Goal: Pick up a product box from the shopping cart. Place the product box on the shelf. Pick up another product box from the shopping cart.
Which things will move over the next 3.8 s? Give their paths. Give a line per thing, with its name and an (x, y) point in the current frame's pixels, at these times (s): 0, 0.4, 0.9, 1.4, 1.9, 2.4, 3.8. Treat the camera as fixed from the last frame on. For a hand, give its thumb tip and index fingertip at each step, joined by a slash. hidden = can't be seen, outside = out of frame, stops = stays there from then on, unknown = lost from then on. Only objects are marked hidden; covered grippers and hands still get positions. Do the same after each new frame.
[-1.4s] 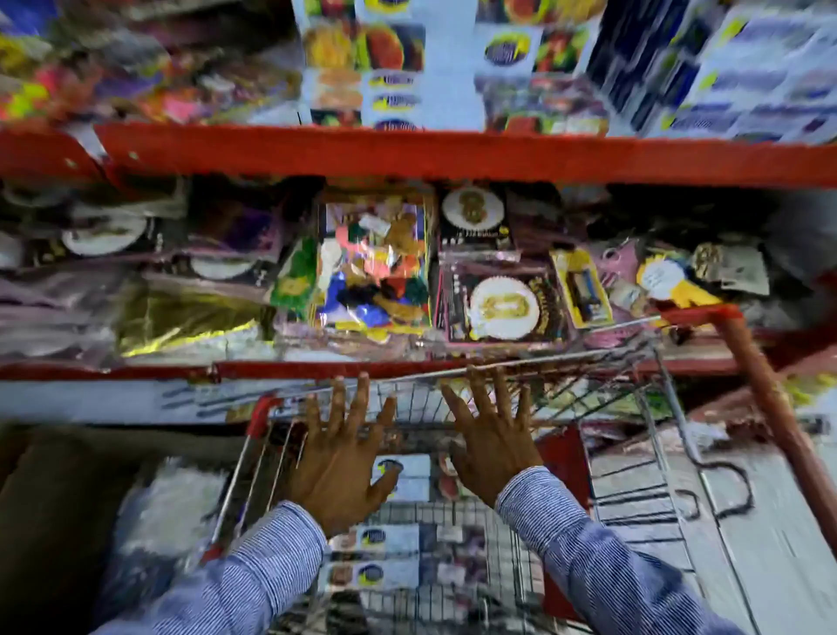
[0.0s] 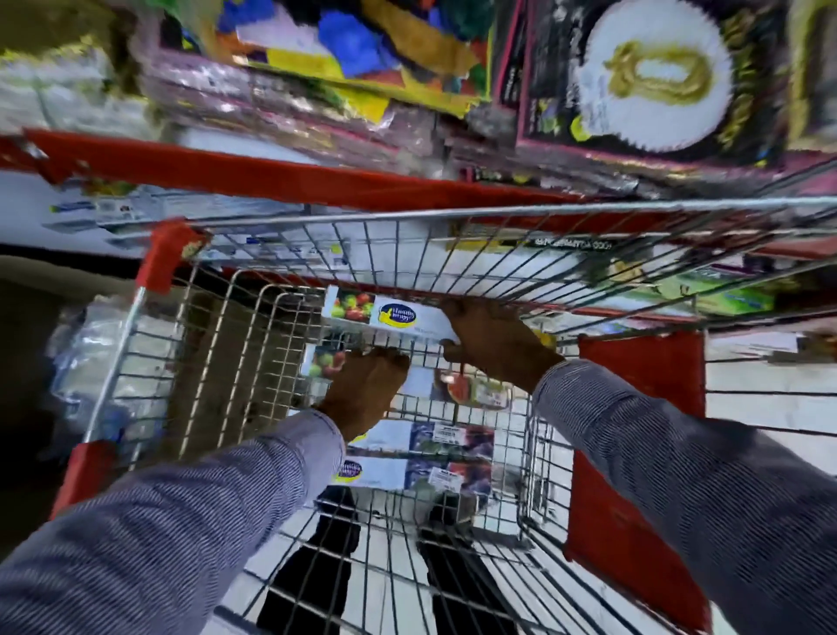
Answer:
light blue wrap box with fruit pictures: (425, 322) (435, 181) hidden hidden hidden hidden hidden
left hand: (368, 381)/(391, 366) (302, 458)/(336, 381) unknown
right hand: (445, 340)/(446, 296) (483, 230)/(490, 125) unknown

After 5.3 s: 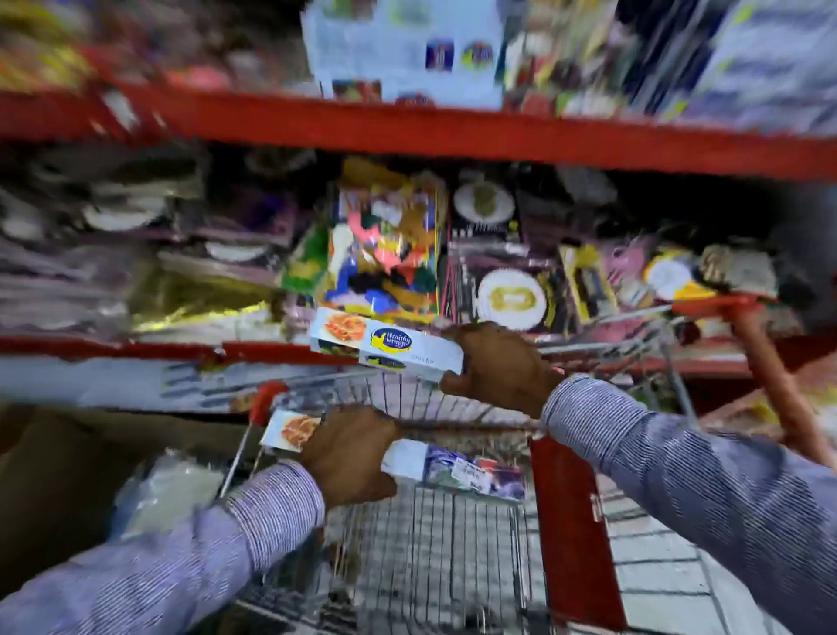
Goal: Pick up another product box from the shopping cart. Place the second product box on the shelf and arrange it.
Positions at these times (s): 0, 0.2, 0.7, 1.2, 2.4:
light blue wrap box with purple end: (425, 356) (441, 229) outside outside outside
light blue wrap box with purple end: (392, 458) (405, 362) (455, 29) outside outside
left hand: (399, 485)/(392, 452) (411, 386)/(406, 335) (452, 72)/(454, 7) (451, 25)/outside outside
right hand: (439, 380)/(445, 343) (457, 264)/(466, 230) outside outside outside

